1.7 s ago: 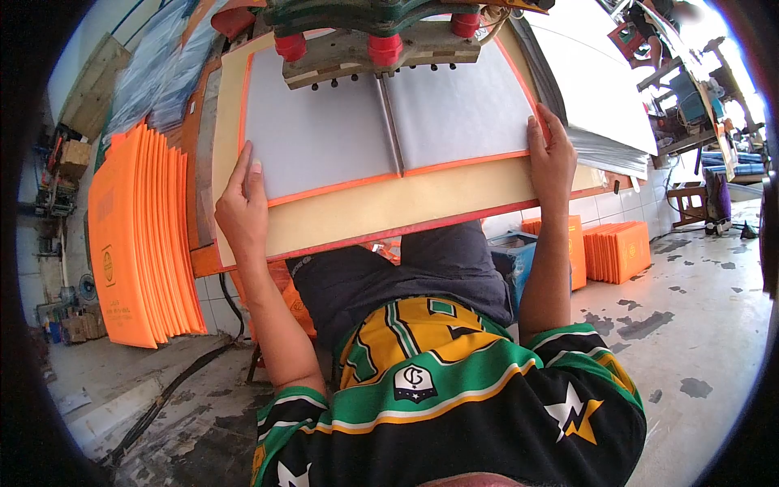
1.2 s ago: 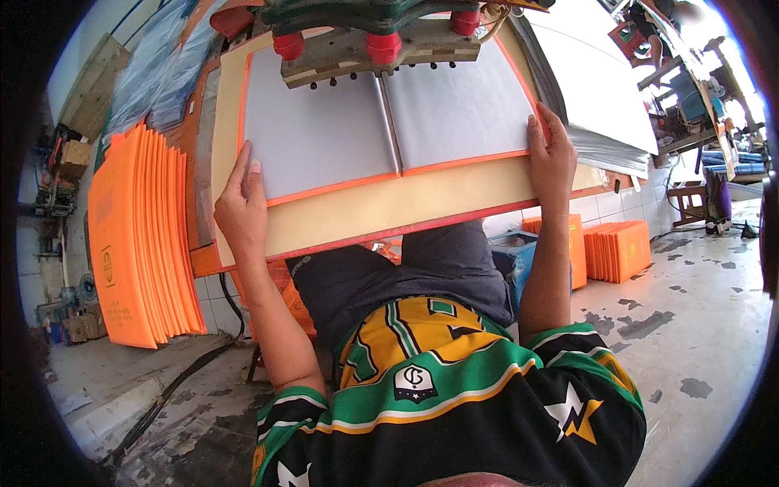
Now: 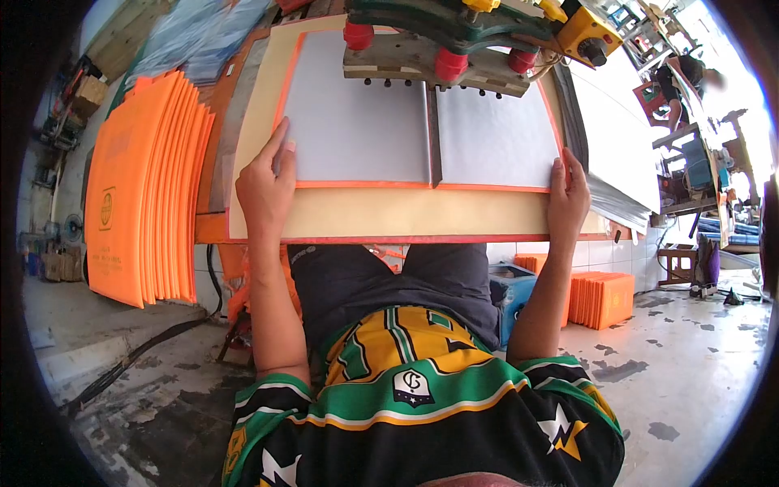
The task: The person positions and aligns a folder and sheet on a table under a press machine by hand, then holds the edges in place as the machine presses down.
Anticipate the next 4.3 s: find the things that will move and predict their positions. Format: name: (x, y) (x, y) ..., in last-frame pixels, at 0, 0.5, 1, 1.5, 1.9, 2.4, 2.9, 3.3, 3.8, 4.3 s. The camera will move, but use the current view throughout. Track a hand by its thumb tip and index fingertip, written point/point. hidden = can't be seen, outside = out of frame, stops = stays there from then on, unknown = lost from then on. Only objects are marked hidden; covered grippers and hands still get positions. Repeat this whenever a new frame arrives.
left hand: (291, 142)/(284, 120) (289, 142)/(283, 120) (290, 141)/(284, 119) (290, 142)/(284, 123) (290, 142)/(285, 121) (291, 142)/(284, 121) (287, 143)/(277, 118) (265, 169)/(256, 147) (328, 483)/(320, 447) (330, 468)/(305, 430)

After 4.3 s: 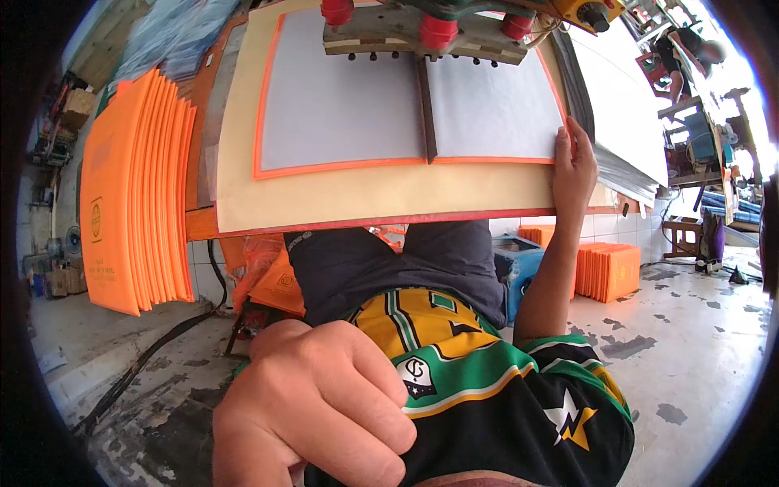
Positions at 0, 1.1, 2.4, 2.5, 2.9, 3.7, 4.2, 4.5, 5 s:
left hand: outside/(294, 450) (183, 278)/(206, 258) (259, 135)/(242, 107) (263, 136)/(249, 110) (270, 135)/(258, 118) stops

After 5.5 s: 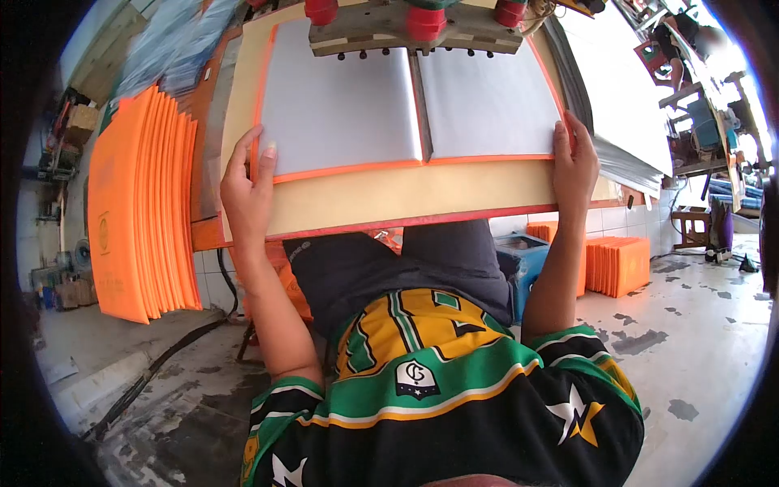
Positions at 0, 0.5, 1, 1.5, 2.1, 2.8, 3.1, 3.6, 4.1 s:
left hand: (271, 147)/(260, 131) (274, 144)/(258, 124) (276, 146)/(260, 126) (273, 146)/(260, 128) (274, 146)/(258, 127) (260, 146)/(260, 123) stops

